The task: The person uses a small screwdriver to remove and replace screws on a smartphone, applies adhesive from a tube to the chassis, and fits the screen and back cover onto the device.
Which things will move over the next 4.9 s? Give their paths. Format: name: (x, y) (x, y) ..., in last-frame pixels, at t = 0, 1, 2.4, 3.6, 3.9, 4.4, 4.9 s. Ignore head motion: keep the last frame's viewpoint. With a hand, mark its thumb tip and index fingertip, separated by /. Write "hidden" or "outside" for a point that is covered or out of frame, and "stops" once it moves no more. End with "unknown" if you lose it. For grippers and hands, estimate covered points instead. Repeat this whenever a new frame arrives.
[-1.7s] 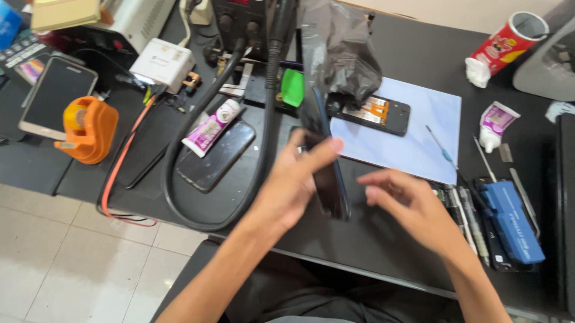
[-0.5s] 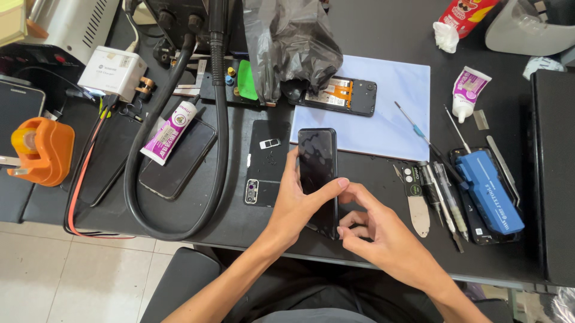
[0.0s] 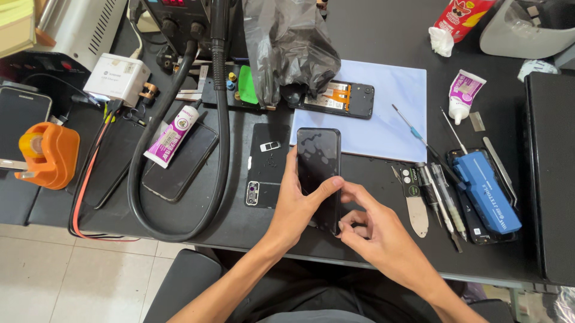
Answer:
black smartphone with glossy screen: (319, 180) (320, 180) (338, 199) (344, 199) (342, 201) (343, 198) (343, 190)
left hand: (339, 180)/(316, 141) (333, 175)/(317, 141) (352, 197)/(336, 153) (367, 213)/(337, 152) (367, 212)/(344, 157) (367, 215)/(337, 152) (357, 217)/(331, 145)
right hand: (339, 232)/(335, 187) (340, 225)/(339, 188) (364, 192)/(364, 148) (385, 177)/(375, 166) (368, 197)/(368, 162) (373, 193)/(371, 163) (387, 182)/(375, 171)

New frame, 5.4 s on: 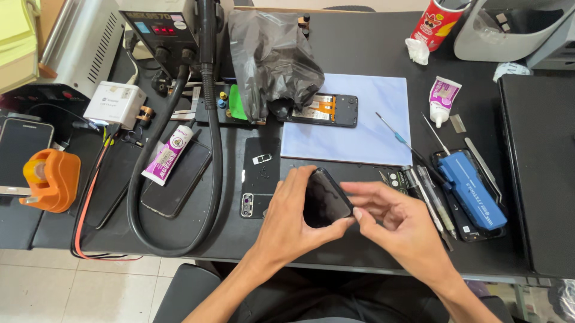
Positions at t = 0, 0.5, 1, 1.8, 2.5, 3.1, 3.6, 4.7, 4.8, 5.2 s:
black smartphone with glossy screen: (319, 205) (306, 209) (308, 212) (323, 224) (324, 216) (316, 211) (308, 211) (306, 206) (306, 207) (308, 213)
left hand: (345, 222)/(316, 169) (341, 229)/(319, 179) (344, 234)/(325, 184) (343, 229)/(334, 189) (346, 217)/(330, 178) (347, 227)/(318, 174) (345, 230)/(321, 179) (330, 233)/(322, 180) (328, 236)/(323, 182) (330, 244)/(332, 187)
right hand: (358, 216)/(345, 189) (350, 226)/(338, 204) (354, 228)/(343, 210) (361, 228)/(345, 200) (359, 225)/(350, 199) (353, 224)/(344, 199) (350, 227)/(341, 210) (357, 222)/(348, 211) (358, 222)/(352, 216) (359, 220)/(351, 209)

